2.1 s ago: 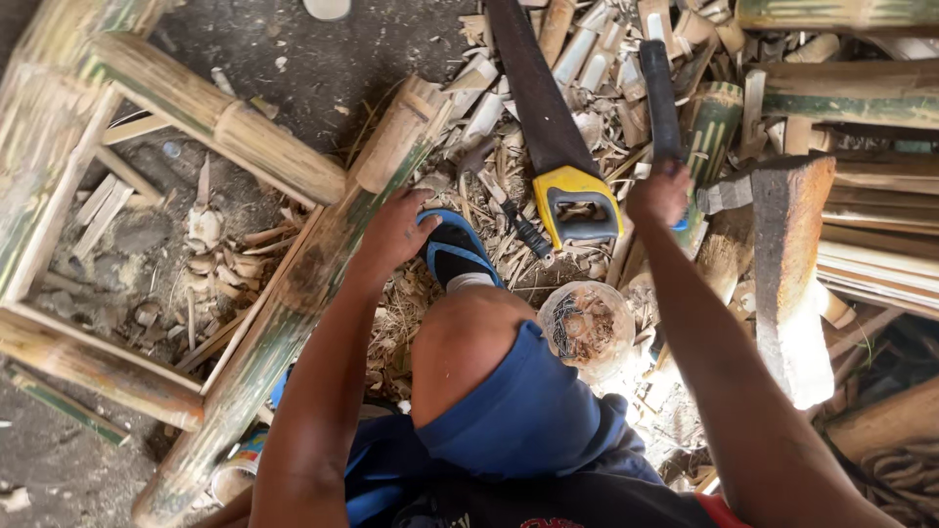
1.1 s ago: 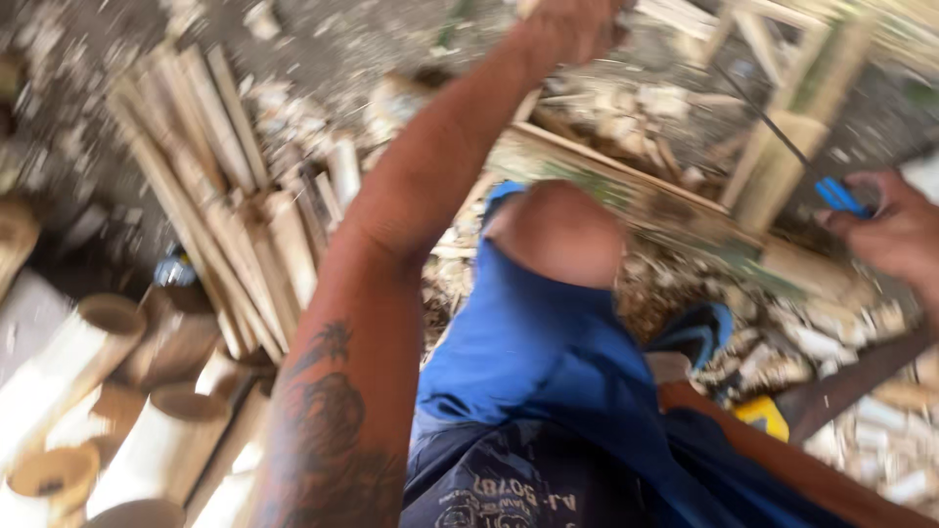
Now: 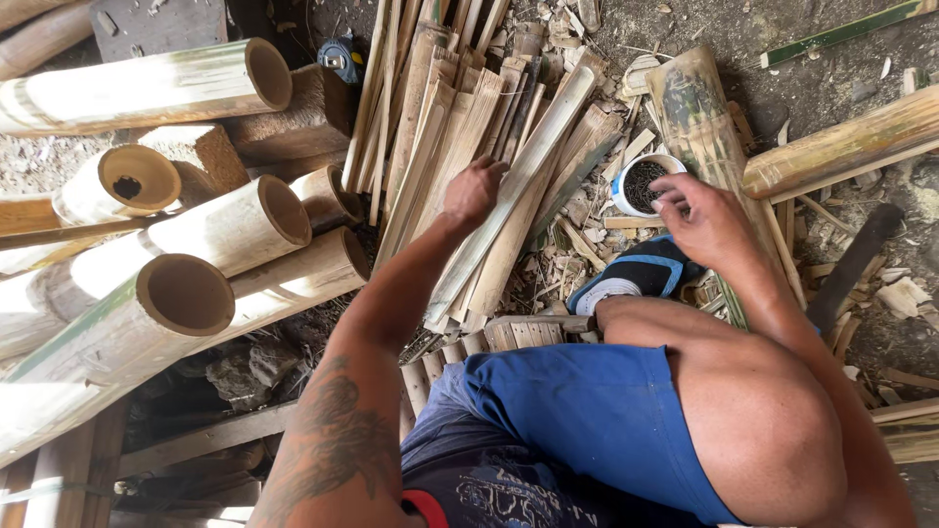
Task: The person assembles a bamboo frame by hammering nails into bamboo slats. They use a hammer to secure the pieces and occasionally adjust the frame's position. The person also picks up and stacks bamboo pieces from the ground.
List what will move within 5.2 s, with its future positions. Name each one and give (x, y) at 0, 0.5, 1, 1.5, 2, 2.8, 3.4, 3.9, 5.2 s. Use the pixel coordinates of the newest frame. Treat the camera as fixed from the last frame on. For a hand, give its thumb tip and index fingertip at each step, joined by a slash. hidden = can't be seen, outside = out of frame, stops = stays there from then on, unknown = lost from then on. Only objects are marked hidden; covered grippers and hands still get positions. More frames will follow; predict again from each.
machete with blue handle: (847, 276) (847, 276) (847, 276) (847, 276) (847, 276) (847, 276) (873, 277) (861, 309) (867, 501)
flat bamboo slat: (467, 144) (467, 144) (467, 144) (619, 141) (906, 213) (875, 189) (866, 193) (886, 197) (874, 458)
left hand: (492, 174)/(503, 165) (519, 173)/(510, 130) (497, 144)/(496, 123) (702, 147)/(712, 148) (826, 229)/(831, 240) (783, 217)/(800, 226) (782, 224)/(805, 226) (785, 223)/(807, 221) (864, 494)/(870, 447)
right hand: (659, 208)/(657, 186) (687, 241)/(688, 221) (708, 220)/(706, 196) (734, 201)/(777, 165) (771, 246)/(759, 245) (795, 237)/(783, 238) (829, 286)/(831, 282) (817, 347)/(841, 342) (792, 506)/(813, 520)

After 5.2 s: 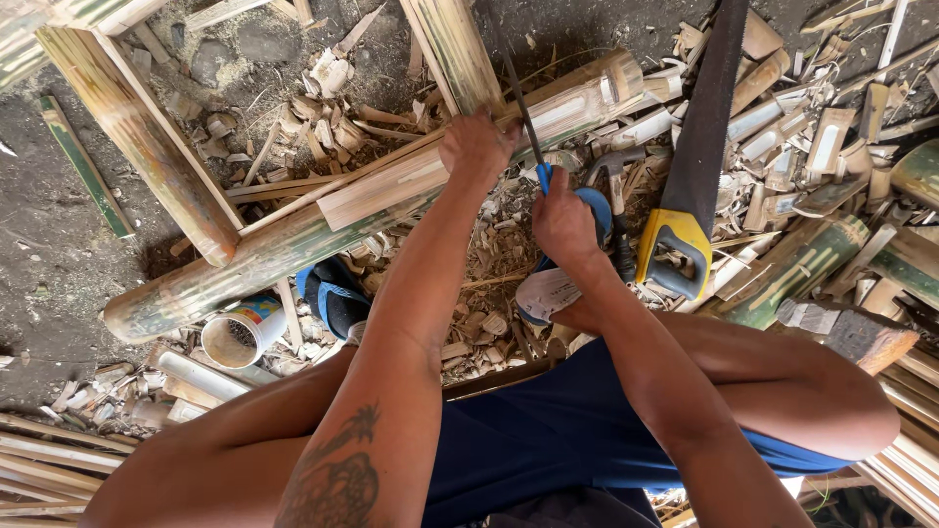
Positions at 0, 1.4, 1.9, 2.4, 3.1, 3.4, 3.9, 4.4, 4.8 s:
machete with blue handle: (528, 125) (574, 89) (636, 60) (653, 52) (555, 59) (523, 81) (478, 8) outside outside
flat bamboo slat: (448, 164) (578, 128) (590, 106) (576, 105) (525, 129) (506, 132) (405, 28) outside outside
left hand: (523, 124)/(483, 105) (509, 226)/(504, 207) (516, 214)/(510, 193) (516, 209)/(507, 187) (485, 235)/(480, 210) (464, 232)/(463, 217) (399, 155)/(396, 128) (262, 64)/(241, 33) (274, 19)/outside
right hand: (541, 197)/(559, 172) (584, 135)/(602, 120) (613, 120)/(642, 101) (621, 111)/(645, 97) (563, 134)/(581, 114) (532, 149)/(551, 121) (479, 49)/(496, 33) outside outside

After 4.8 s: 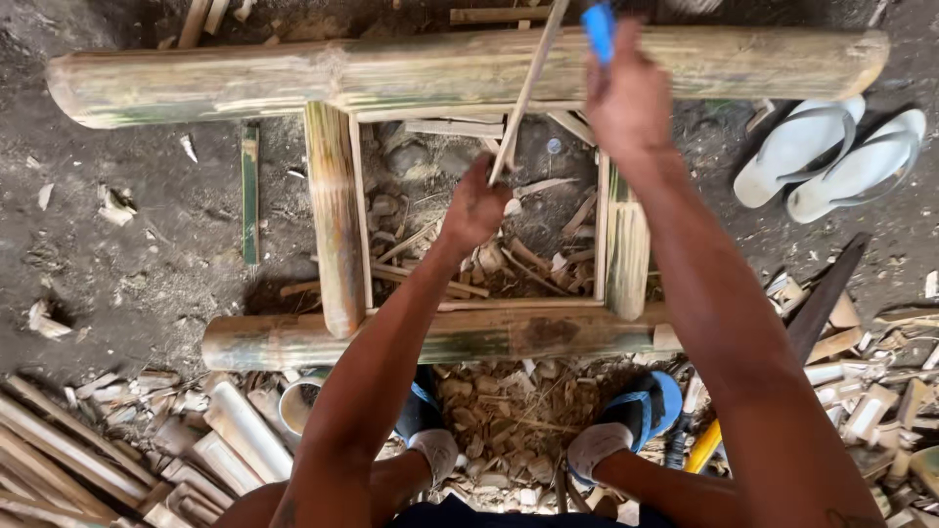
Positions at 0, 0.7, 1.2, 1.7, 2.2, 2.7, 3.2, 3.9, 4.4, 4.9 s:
machete with blue handle: (596, 21) (616, 71) (731, 214) (680, 250) stops
flat bamboo slat: (530, 85) (576, 127) (539, 204) (439, 278) (372, 232) (369, 232) (367, 233) (382, 204) stops
claw hammer with orange and black handle: (676, 433) (676, 433) (676, 433) hidden hidden hidden hidden hidden (715, 409) (623, 348)
left hand: (514, 182)/(515, 160) (562, 195)/(558, 174) (512, 236)/(509, 178) (420, 301)/(474, 276) (366, 319)/(354, 276) (366, 314)/(364, 280) (363, 312)/(364, 281) (585, 341)/(597, 319) (594, 328)/(606, 307) (482, 293)/(511, 277)
right hand: (605, 64)/(624, 44) (625, 114)/(645, 99) (651, 285)/(675, 277) (504, 349)/(507, 327) (395, 278)/(399, 265) (385, 278)/(402, 251) (395, 277)/(404, 251) (709, 361)/(711, 359) (696, 392)/(711, 396) (608, 322)/(617, 300)

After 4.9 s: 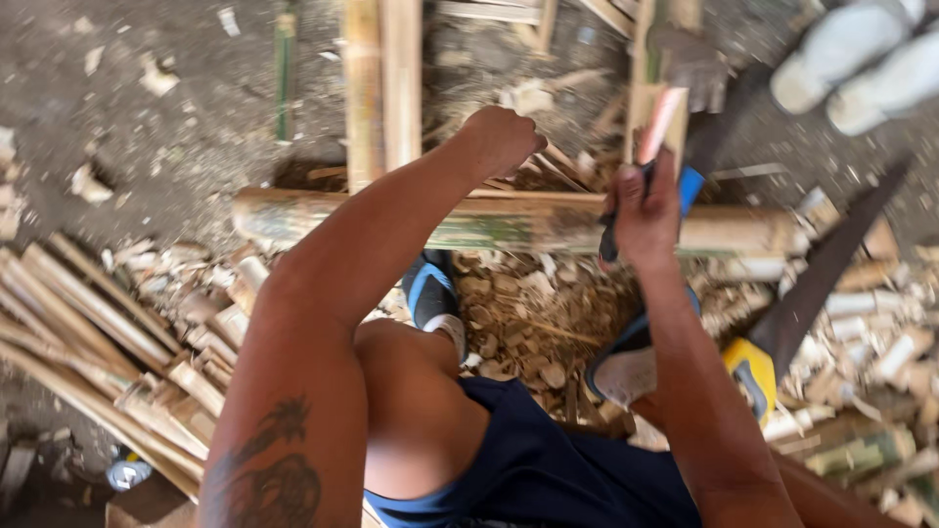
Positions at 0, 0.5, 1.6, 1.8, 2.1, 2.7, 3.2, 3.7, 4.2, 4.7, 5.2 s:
flat bamboo slat: (402, 81) (398, 73) (389, 48) (390, 51) (379, 75) (359, 130) (359, 130) (366, 127) (365, 123) (387, 116) (388, 115)
claw hammer with orange and black handle: (653, 147) outside outside outside (464, 145) (447, 188) (447, 187) (447, 218) (413, 220) (428, 222) (431, 211)
left hand: (505, 161)/(536, 149) (420, 131)/(437, 114) (421, 133)/(432, 121) (422, 131)/(437, 113) (415, 129)/(436, 113) (349, 278)/(352, 272) (341, 268)/(343, 261) (394, 200)/(399, 198) (401, 195)/(403, 194) (403, 156)/(426, 115) (402, 142)/(427, 126)
right hand: (634, 173)/(645, 151) (431, 47)/outside (445, 50)/(441, 6) (442, 49)/(434, 3) (476, 177)/(484, 147) (462, 212)/(468, 187) (457, 206)/(464, 184) (463, 242)/(468, 219) (445, 249)/(428, 209) (452, 249)/(453, 222) (448, 243)/(452, 231)

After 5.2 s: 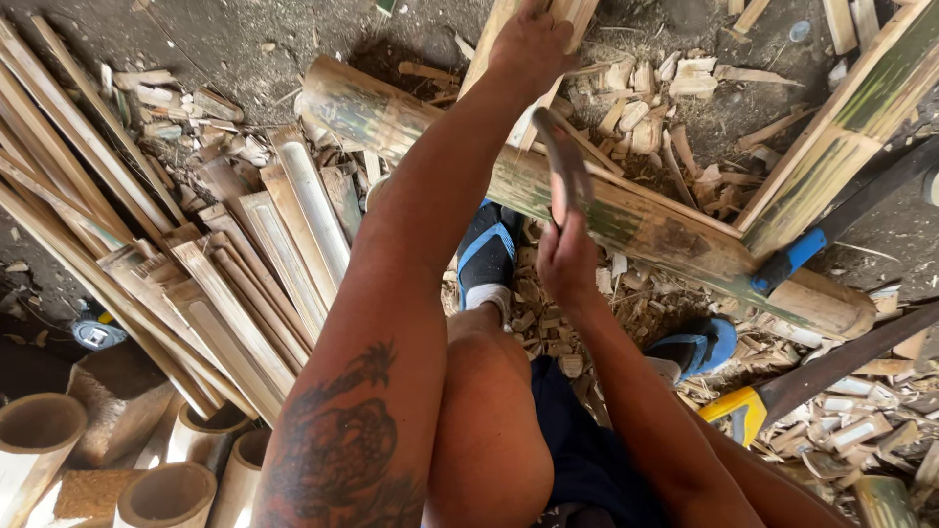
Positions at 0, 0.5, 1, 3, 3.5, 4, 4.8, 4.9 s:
flat bamboo slat: (559, 47) (556, 45) (558, 48) hidden hidden outside outside outside
claw hammer with orange and black handle: (562, 188) (546, 190) (563, 197) (678, 32) outside outside outside outside
right hand: (552, 223)/(561, 210) (548, 224)/(563, 198) (550, 220)/(565, 208) (651, 80)/(657, 58) outside outside outside outside

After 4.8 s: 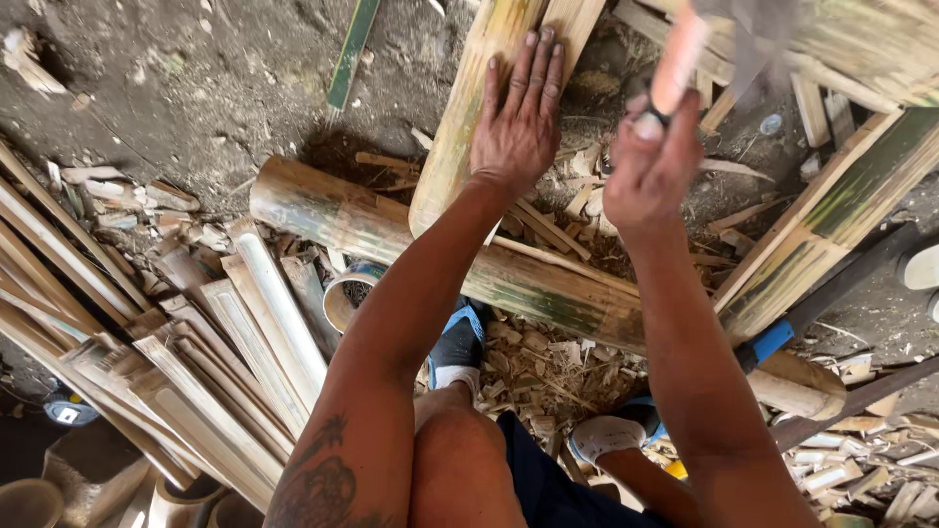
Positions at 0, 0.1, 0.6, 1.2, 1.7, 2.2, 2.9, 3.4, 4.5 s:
flat bamboo slat: (549, 81) (551, 87) (541, 102) (503, 207) (503, 207) (503, 207) (503, 207) (503, 207) (508, 182)
claw hammer with orange and black handle: (675, 70) (665, 91) (610, 78) (497, 231) (494, 239) (492, 235) (496, 229) (542, 238) (583, 199)
left hand: (549, 112)/(553, 46) (548, 115)/(554, 49) (549, 111)/(554, 50) (373, 296)/(383, 297) (375, 295)/(370, 282) (368, 301)/(363, 282) (365, 297)/(367, 302) (466, 173)/(466, 163) (505, 143)/(464, 76)
right hand: (647, 113)/(634, 94) (637, 110)/(630, 95) (611, 123)/(592, 142) (498, 262)/(507, 261) (493, 271)/(504, 269) (495, 269)/(504, 266) (498, 265)/(505, 265) (527, 271)/(520, 270) (558, 236)/(552, 229)

